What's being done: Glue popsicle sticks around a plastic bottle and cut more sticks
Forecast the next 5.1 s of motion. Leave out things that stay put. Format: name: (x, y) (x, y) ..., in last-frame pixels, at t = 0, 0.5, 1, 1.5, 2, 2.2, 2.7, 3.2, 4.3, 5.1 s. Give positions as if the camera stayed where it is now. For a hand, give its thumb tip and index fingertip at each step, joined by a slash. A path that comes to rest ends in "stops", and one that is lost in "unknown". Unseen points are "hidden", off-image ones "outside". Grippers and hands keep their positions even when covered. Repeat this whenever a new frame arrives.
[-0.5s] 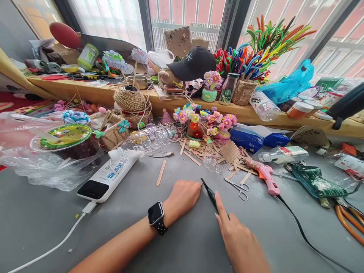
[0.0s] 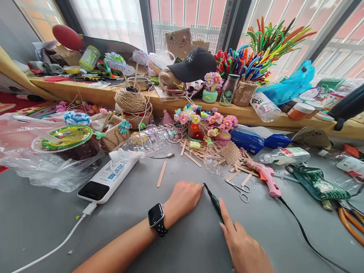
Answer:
right hand: (225, 223)/(218, 201) (228, 225)/(216, 200) (227, 222)/(216, 198) (228, 224)/(215, 199) (229, 225)/(217, 200) (229, 224)/(217, 199) (226, 217)/(223, 194) (224, 217)/(220, 198) (225, 219)/(215, 201) (226, 212)/(220, 192)

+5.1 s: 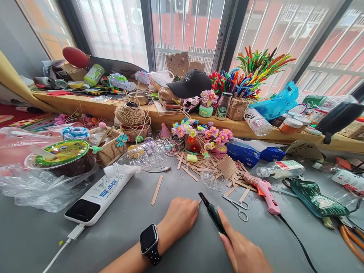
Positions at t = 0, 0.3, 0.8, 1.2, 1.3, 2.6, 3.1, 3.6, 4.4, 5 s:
right hand: (226, 233)/(218, 210) (231, 240)/(223, 215) (227, 242)/(220, 219) (226, 243)/(222, 220) (226, 243)/(222, 220) (225, 238)/(214, 222) (223, 236)/(215, 221) (227, 241)/(217, 223) (229, 241)/(222, 218) (232, 241)/(222, 216)

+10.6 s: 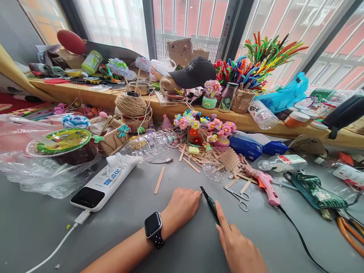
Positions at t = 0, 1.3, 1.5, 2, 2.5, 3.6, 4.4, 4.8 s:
dark green utility knife: (213, 206) (221, 210) (214, 208) (214, 207) (212, 205) (211, 204) (214, 209) (213, 207)
right hand: (224, 232)/(219, 209) (233, 235)/(228, 212) (223, 226)/(220, 205) (224, 225)/(220, 207) (223, 224)/(215, 203) (223, 229)/(218, 207) (223, 229)/(216, 206) (224, 231)/(216, 207)

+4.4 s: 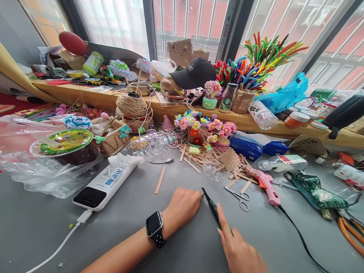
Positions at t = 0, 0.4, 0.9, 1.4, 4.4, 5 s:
dark green utility knife: (214, 208) (212, 205) (215, 209) (211, 203) (225, 207) (223, 211)
wooden popsicle stick: (202, 194) (202, 192) (202, 193) (201, 191) (202, 186) (200, 183)
left hand: (197, 197)/(194, 203) (197, 198)/(194, 203) (197, 198)/(194, 203) (195, 198)/(194, 203) (203, 188)/(198, 194) (201, 187)/(201, 198)
right hand: (223, 227)/(216, 205) (224, 229)/(216, 206) (224, 230)/(216, 207) (224, 229)/(215, 206) (234, 228)/(234, 205) (231, 232)/(232, 208)

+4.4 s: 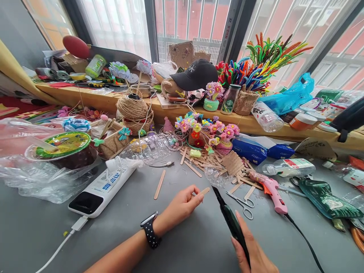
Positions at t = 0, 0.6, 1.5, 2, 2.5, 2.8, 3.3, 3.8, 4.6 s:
dark green utility knife: (229, 216) (227, 220) (229, 222) (223, 221) (222, 221) stops
wooden popsicle stick: (204, 192) (202, 189) (203, 197) (205, 200) stops
left hand: (205, 195)/(199, 201) (203, 193)/(203, 205) (201, 199)/(197, 206) (201, 202)/(197, 208) stops
right hand: (239, 240)/(238, 214) (236, 244)/(236, 217) (237, 240)/(235, 215) (234, 240)/(228, 217) (231, 241)/(228, 219) (232, 239)/(228, 217) (231, 240)/(227, 217) stops

